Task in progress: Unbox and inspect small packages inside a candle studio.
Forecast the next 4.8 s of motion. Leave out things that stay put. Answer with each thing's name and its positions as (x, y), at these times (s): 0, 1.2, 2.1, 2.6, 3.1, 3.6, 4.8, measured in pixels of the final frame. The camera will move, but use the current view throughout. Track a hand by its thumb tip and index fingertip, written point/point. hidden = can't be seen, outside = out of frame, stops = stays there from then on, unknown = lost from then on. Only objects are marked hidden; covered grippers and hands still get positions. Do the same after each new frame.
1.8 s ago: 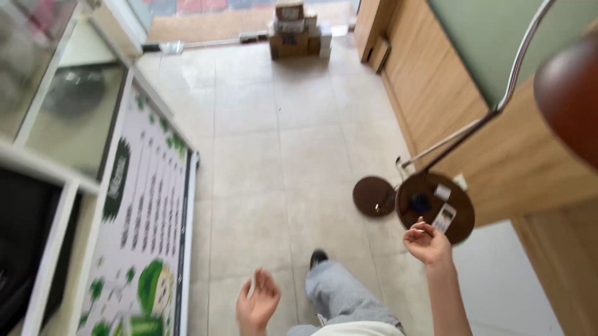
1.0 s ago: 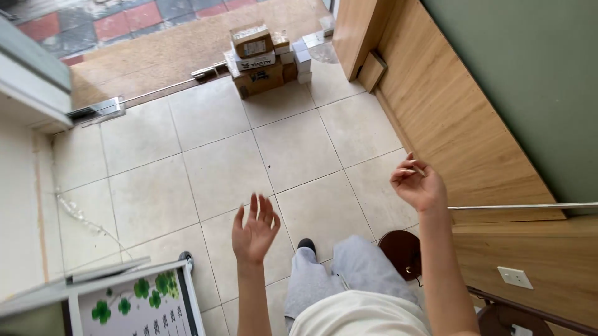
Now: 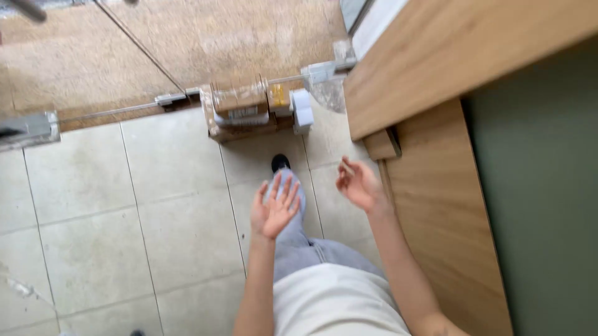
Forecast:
taped brown cardboard box with white label: (239, 100) (234, 93) (183, 216) outside outside outside outside
left hand: (266, 185)/(278, 175) (259, 105)/(260, 101) (210, 234)/(202, 217) outside outside outside outside
right hand: (351, 164)/(345, 160) (258, 108)/(232, 79) (196, 209)/(132, 185) outside outside outside outside

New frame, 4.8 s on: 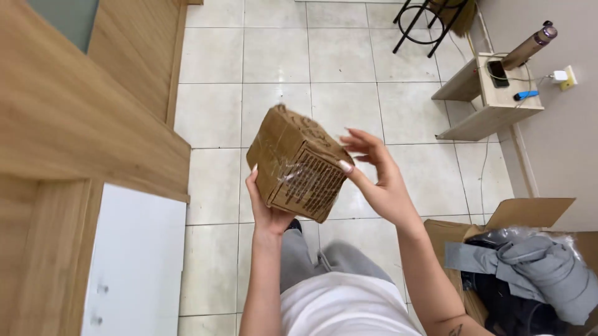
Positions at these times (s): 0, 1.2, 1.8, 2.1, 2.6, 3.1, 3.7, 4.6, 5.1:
taped brown cardboard box with white label: (297, 163) outside outside outside outside outside outside outside outside
left hand: (252, 172)/(281, 159) outside outside outside outside outside outside outside outside
right hand: (341, 169)/(345, 132) outside outside outside outside outside outside outside outside

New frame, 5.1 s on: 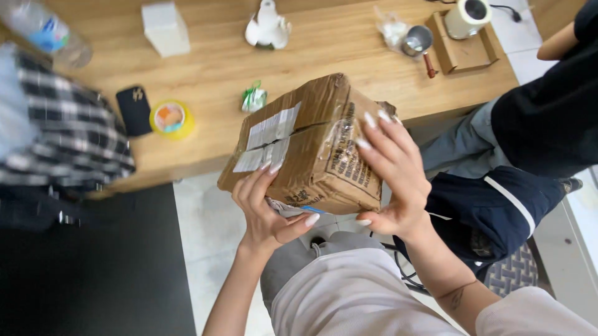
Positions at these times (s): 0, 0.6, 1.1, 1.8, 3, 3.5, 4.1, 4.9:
taped brown cardboard box with white label: (306, 147) (262, 48) (272, 24) (281, 31) (321, 58) (326, 72) (333, 96) (349, 100)
left hand: (319, 213)/(309, 216) (283, 134)/(271, 123) (290, 120)/(290, 102) (295, 119)/(298, 101) (262, 103)/(260, 25) (273, 93)/(278, 32) (287, 76)/(302, 43) (315, 61)/(314, 46)
right hand: (360, 208)/(372, 140) (282, 94)/(301, 59) (331, 38)/(356, 7) (347, 48)/(359, 46) outside outside/(354, 8) (360, 24)/(362, 41) (374, 70)/(369, 82)

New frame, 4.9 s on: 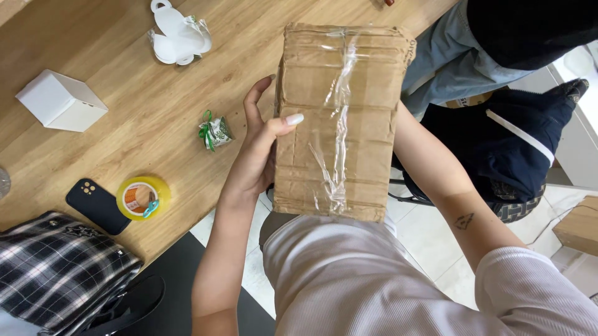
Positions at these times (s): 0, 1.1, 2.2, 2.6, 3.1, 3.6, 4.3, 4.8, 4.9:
taped brown cardboard box with white label: (338, 121) (321, 108) (385, 33) outside (379, 54) (346, 90) (331, 30) outside outside
left hand: (291, 122)/(269, 78) (263, 108)/(305, 104) (341, 60)/(397, 62) (401, 77)/(305, 19) (326, 73)/(289, 27) (282, 87)/(261, 43) (287, 46)/(250, 5) outside outside
right hand: (346, 62)/(344, 74) (382, 143)/(409, 66) (396, 100)/outside (372, 82)/outside (338, 133)/(365, 54) (337, 196)/(360, 149) (382, 82)/(389, 65) (385, 34)/(391, 28) (386, 24)/(389, 19)

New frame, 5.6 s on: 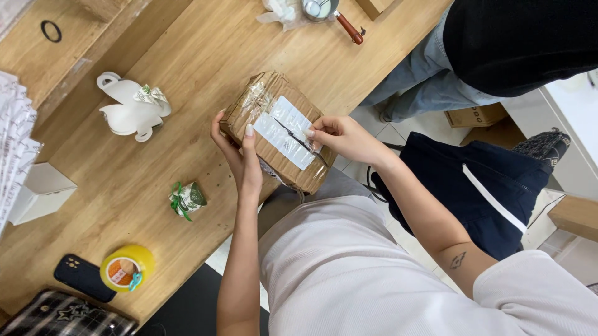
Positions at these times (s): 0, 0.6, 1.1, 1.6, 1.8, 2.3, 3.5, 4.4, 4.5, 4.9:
taped brown cardboard box with white label: (278, 133) (282, 148) (290, 141) (298, 127) (292, 120) (285, 108) (290, 107) (276, 126) (280, 129) (266, 132)
left hand: (247, 129)/(219, 112) (248, 146)/(233, 136) (273, 156)/(244, 149) (301, 159)/(271, 142) (290, 151)/(260, 131) (283, 144)/(263, 124) (286, 137)/(272, 116) (262, 129)/(222, 113) (265, 132)/(214, 121) (264, 142)/(215, 122)
right hand: (310, 134)/(307, 138) (302, 148)/(309, 152) (309, 139)/(300, 148) (315, 127)/(296, 135) (311, 115)/(289, 128) (303, 112)/(288, 127) (306, 105)/(294, 122) (273, 129)/(260, 115) (271, 132)/(256, 117) (274, 139)/(254, 130)

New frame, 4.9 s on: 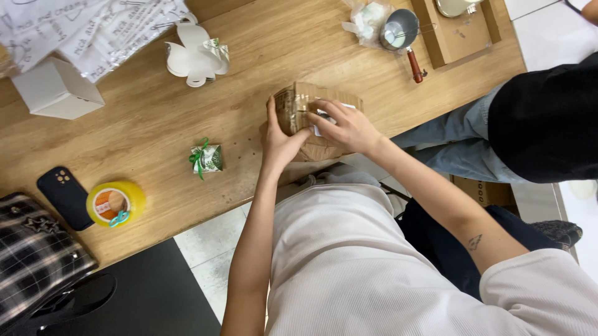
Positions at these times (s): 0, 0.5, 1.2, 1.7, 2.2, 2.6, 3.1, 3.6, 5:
taped brown cardboard box with white label: (315, 121) (306, 118) (302, 122) (305, 117) (299, 120) (303, 120) (329, 132) (333, 133) (324, 136)
left hand: (309, 129)/(269, 95) (314, 121)/(271, 77) (299, 128)/(271, 79) (310, 104)/(277, 76) (296, 117)/(292, 70) (306, 120)/(294, 91) (311, 147)/(300, 120) (318, 141)/(329, 128) (314, 146)/(315, 143)
right hand: (320, 130)/(308, 113) (319, 112)/(319, 100) (312, 111)/(316, 108) (314, 106)/(315, 91) (311, 109)/(312, 96) (299, 103)/(299, 96) (307, 135)/(323, 137) (347, 146)/(369, 130) (337, 146)/(373, 121)

